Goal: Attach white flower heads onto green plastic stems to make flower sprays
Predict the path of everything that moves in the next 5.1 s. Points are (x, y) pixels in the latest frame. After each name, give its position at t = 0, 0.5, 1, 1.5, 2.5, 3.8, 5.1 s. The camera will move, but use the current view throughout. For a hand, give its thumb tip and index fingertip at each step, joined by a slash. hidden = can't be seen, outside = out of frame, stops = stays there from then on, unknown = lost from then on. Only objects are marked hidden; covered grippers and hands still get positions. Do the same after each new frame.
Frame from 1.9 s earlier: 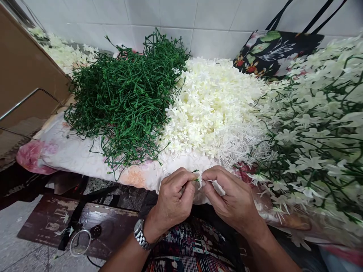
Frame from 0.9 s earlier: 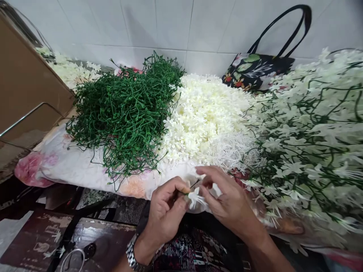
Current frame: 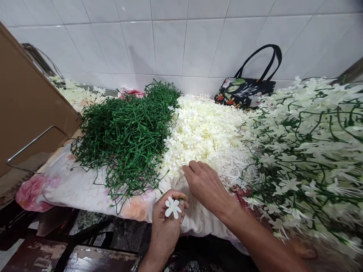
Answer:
green stem with white flowers: (173, 207) (174, 203) (175, 203) (175, 202) (176, 202) (191, 210) (177, 202)
white flower head: hidden (194, 194) (195, 201) (195, 200) (196, 201) (201, 202) (192, 202)
left hand: (184, 202)/(186, 203) (184, 199)/(185, 196) (189, 197)/(187, 206) (187, 196)/(187, 203) (187, 199)/(187, 203) (194, 210)/(204, 213) (193, 200)/(186, 203)
right hand: (195, 173)/(187, 178) (201, 194)/(194, 197) (213, 189)/(205, 191) (217, 181)/(216, 189) (219, 194)/(213, 195) (210, 199)/(207, 206) (211, 211)/(214, 215)

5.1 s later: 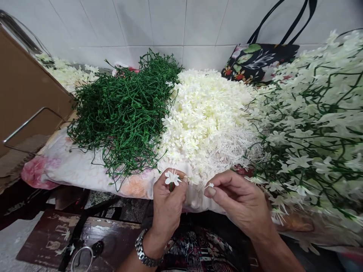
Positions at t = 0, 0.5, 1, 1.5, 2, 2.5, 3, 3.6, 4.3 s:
green stem with white flowers: (172, 180) (185, 195) (180, 196) (175, 189) (175, 188) (179, 195) (186, 196) (187, 188) (189, 191)
white flower head: (188, 180) (197, 181) (198, 190) (195, 190) (200, 188) (202, 191) (198, 192) hidden hidden
left hand: (188, 178)/(181, 181) (186, 190)/(196, 191) (188, 192)/(194, 189) (190, 188)/(191, 191) (186, 188)/(195, 190) (192, 194)/(195, 199) (192, 193)/(192, 207) (188, 190)/(186, 201) (190, 192)/(191, 204)
right hand: (207, 188)/(209, 191) (203, 183)/(199, 189) (205, 189)/(200, 195) (196, 201)/(197, 181) (204, 190)/(203, 190) (210, 192)/(204, 196) (206, 190)/(203, 198) (201, 187)/(196, 194) (205, 189)/(201, 197)

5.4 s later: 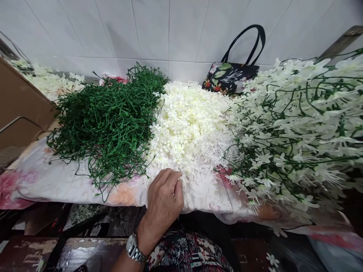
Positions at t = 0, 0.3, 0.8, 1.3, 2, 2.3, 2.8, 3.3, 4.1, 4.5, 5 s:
white plastic stamen: hidden hidden hidden hidden hidden hidden hidden hidden (207, 177) (201, 176) (194, 176)
white flower head: hidden hidden hidden hidden hidden hidden hidden hidden (192, 175) (197, 183) (189, 183)
left hand: (176, 180)/(183, 180) (178, 174)/(182, 179) (176, 179)/(180, 187) (179, 185)/(180, 187) (173, 183)/(181, 175) (171, 182)/(180, 175) (169, 160)/(179, 161) (171, 155)/(178, 160) (194, 173)/(189, 176) (196, 180)/(198, 184) (189, 181)/(189, 187)

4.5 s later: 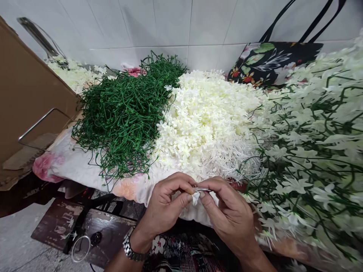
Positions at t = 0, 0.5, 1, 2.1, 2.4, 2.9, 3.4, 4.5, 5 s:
white plastic stamen: (201, 190) (194, 187) (190, 193) (187, 194) (184, 206) (182, 231) (200, 196) (184, 196) hidden
white flower head: (195, 197) (187, 194) (172, 198) hidden hidden hidden hidden (177, 191) (176, 194)
left hand: (194, 194)/(195, 200) (187, 193)/(185, 199) (173, 197)/(171, 203) (182, 195)/(182, 204) (185, 211)/(177, 215) (181, 238)/(170, 237) (174, 184)/(175, 191) (177, 189)/(174, 188) (178, 191)/(177, 190)
right hand: (204, 191)/(199, 189) (201, 193)/(194, 188) (200, 196)/(191, 189) (188, 197)/(184, 204) (186, 203)/(184, 214) (176, 233)/(183, 246) (202, 198)/(197, 199) (191, 199)/(186, 201) (185, 198)/(177, 196)

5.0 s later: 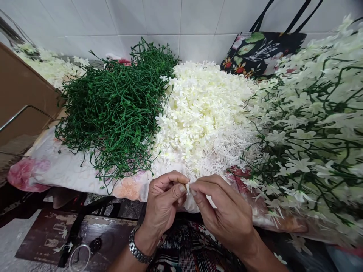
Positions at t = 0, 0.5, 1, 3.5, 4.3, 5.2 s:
white flower head: (188, 187) (190, 186) (188, 193) hidden (208, 183) (189, 217)
green branched plastic stem: hidden hidden hidden (135, 170) (180, 199) (184, 208)
left hand: (190, 184)/(187, 183) (192, 188)/(191, 191) (187, 190)/(185, 193) (125, 175)/(129, 167) (170, 196)/(177, 195) (180, 208)/(196, 217)
right hand: (197, 190)/(189, 189) (200, 190)/(190, 193) (195, 199)/(192, 187) (210, 190)/(206, 191) (212, 185)/(211, 189) (200, 216)/(189, 226)

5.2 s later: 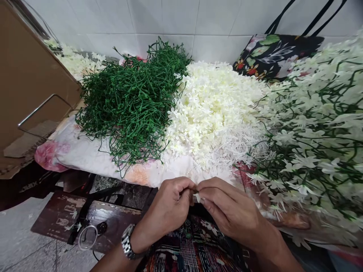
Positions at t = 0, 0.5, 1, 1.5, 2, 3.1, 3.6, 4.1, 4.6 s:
white flower head: (197, 197) (202, 193) (198, 192) (199, 185) (197, 186) (202, 187) (200, 187) (197, 185) (198, 190)
green branched plastic stem: (191, 192) (190, 191) (193, 191) (196, 187) (194, 187) (197, 186) (196, 187) stops
left hand: (187, 192)/(202, 201) (190, 190)/(194, 196) (187, 189)/(198, 194) (189, 187)/(195, 199) (187, 187)/(188, 201) (190, 187)/(197, 196) (190, 186)/(196, 196) (189, 186)/(194, 197) (189, 188)/(197, 198)
right hand: (207, 197)/(197, 205) (206, 194)/(203, 196) (205, 191)/(200, 196) (205, 186)/(200, 192) (201, 185)/(198, 192) (208, 186)/(202, 190) (205, 185)/(201, 190) (201, 184)/(197, 190) (205, 192)/(197, 194)

